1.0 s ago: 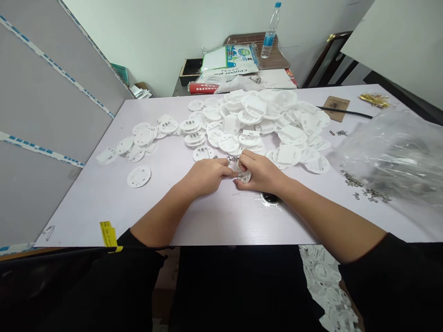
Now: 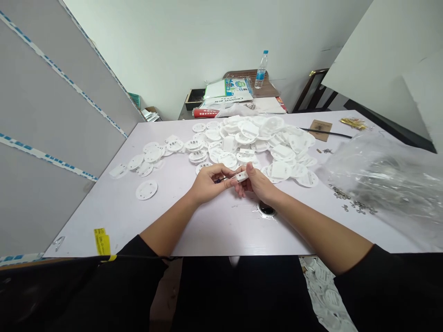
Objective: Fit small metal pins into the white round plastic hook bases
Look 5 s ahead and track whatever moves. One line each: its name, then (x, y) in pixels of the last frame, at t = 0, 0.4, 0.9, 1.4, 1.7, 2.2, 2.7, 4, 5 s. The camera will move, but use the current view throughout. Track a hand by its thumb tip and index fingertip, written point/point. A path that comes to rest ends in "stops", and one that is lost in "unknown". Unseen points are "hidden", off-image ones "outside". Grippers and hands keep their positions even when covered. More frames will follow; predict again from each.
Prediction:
white round plastic hook base: (242, 176) (239, 179) (239, 177) (244, 166) (245, 165) (246, 164) (249, 162) (240, 175) (240, 180)
left hand: (238, 183)/(232, 180) (236, 186)/(228, 185) (233, 179)/(229, 177) (213, 170)/(217, 169) (213, 172)/(216, 174) (216, 173)/(220, 174) (225, 177)/(228, 176) (231, 172)/(229, 171) (235, 174)/(226, 172)
right hand: (247, 161)/(234, 183) (241, 167)/(236, 188) (241, 165)/(234, 184) (240, 170)/(242, 159) (241, 169)/(243, 159) (242, 168)/(244, 158) (244, 164)/(246, 157) (235, 188)/(237, 167) (234, 193)/(238, 175)

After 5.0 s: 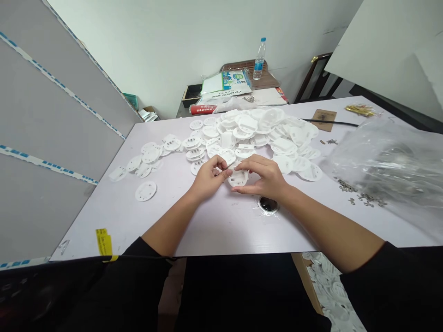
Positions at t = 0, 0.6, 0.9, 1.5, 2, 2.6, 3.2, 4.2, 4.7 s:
white round plastic hook base: (238, 178) (241, 179) (243, 178) (243, 182) (242, 182) (241, 182) (243, 181) (248, 175) (239, 173)
left hand: (233, 171)/(225, 170) (236, 176)/(232, 169) (230, 176)/(233, 171) (226, 181)/(232, 182) (226, 181)/(232, 182) (226, 181)/(232, 185) (224, 183)/(229, 187) (220, 177)/(230, 172) (235, 179)/(230, 176)
right hand: (233, 191)/(236, 173) (232, 198)/(233, 170) (236, 192)/(237, 174) (240, 191)/(243, 181) (240, 191)/(243, 181) (239, 190)/(242, 182) (239, 190)/(245, 181) (243, 185)/(249, 176) (244, 164)/(233, 171)

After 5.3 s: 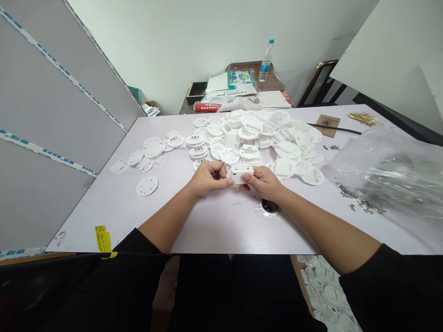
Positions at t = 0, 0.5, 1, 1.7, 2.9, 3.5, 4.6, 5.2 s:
white round plastic hook base: (174, 138) (174, 138) (174, 138) (175, 140) (256, 159) (252, 162) (239, 168) (238, 169)
thin metal pin insertion tool: (221, 169) hidden hidden hidden hidden hidden (223, 159) (224, 162)
left hand: (235, 184)/(218, 181) (233, 179)/(222, 177) (195, 151)/(196, 149) (175, 154)/(174, 143) (229, 168)/(233, 164) (233, 172)/(231, 174) (232, 163)/(228, 163) (232, 164)/(227, 167)
right hand: (241, 175)/(241, 184) (240, 172)/(241, 187) (238, 173)/(237, 179) (240, 173)/(241, 182) (254, 157)/(252, 152) (252, 158)/(248, 154) (240, 169)/(241, 165) (238, 171)/(240, 165)

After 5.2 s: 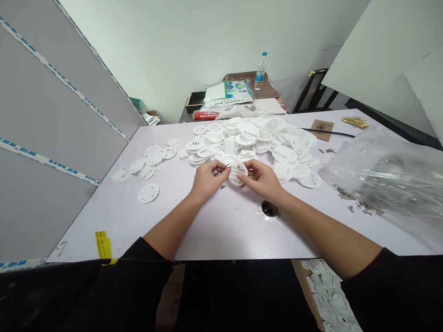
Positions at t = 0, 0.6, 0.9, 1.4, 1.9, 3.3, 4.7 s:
white round plastic hook base: (237, 174) (238, 174) (239, 175) (245, 181) (244, 186) stops
thin metal pin insertion tool: (224, 168) (227, 167) (228, 166) (231, 173) (232, 185) hidden hidden
left hand: (231, 170)/(227, 173) (233, 172)/(225, 171) (234, 170)/(228, 170) (231, 173)/(232, 176) (227, 184)/(232, 187) (224, 189)/(228, 195) (231, 189)/(236, 193)
right hand: (237, 177)/(240, 171) (237, 177)/(239, 172) (239, 177)/(238, 168) (238, 193)/(237, 173) (239, 198)/(237, 183) (239, 198)/(243, 187) (241, 197)/(244, 187)

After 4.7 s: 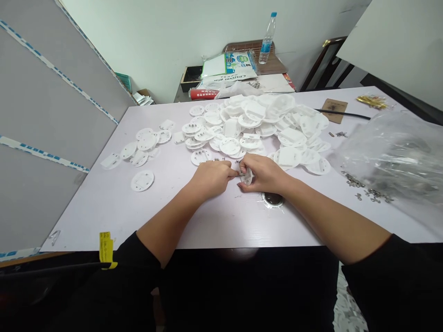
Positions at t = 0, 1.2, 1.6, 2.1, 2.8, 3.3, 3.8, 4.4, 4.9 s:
white round plastic hook base: (246, 174) (245, 164) (243, 167) (240, 154) (251, 151) (249, 151) (243, 163) (242, 166) (243, 167)
thin metal pin insertion tool: hidden (225, 169) (223, 172) (217, 158) (212, 159) (214, 156) (225, 161) stops
left hand: (231, 176)/(237, 179) (239, 175)/(237, 168) (236, 173)/(234, 170) (227, 158)/(228, 153) (213, 161)/(215, 164) (214, 160)/(218, 162) (227, 162)/(232, 163) (229, 165)/(234, 166) (230, 166)/(236, 166)
right hand: (242, 184)/(246, 174) (250, 153)/(238, 163) (247, 155)/(238, 165) (249, 148)/(240, 155) (244, 158)/(249, 148) (242, 161)/(247, 150) (237, 175)/(238, 155) (236, 177)/(236, 157) (237, 179)/(240, 162)

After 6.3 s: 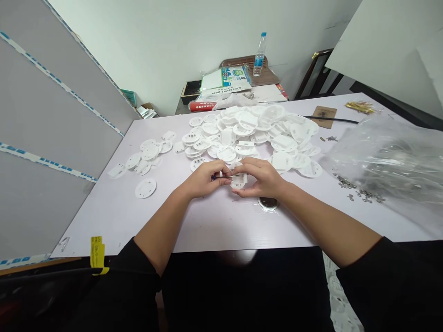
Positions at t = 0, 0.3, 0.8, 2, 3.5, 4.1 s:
white round plastic hook base: (239, 180) (239, 179) (239, 179) (241, 180) (243, 168) (236, 171)
thin metal pin insertion tool: (221, 177) (221, 176) (224, 174) (231, 184) (223, 173) (218, 176)
left hand: (230, 182)/(228, 179) (230, 181)/(229, 179) (234, 179)/(225, 171) (226, 184)/(232, 185) (232, 179)/(234, 171) (232, 180)/(231, 174)
right hand: (233, 191)/(234, 176) (233, 190)/(234, 175) (233, 191)/(236, 175) (240, 193)/(242, 182) (238, 175)/(243, 170) (238, 165)/(235, 173)

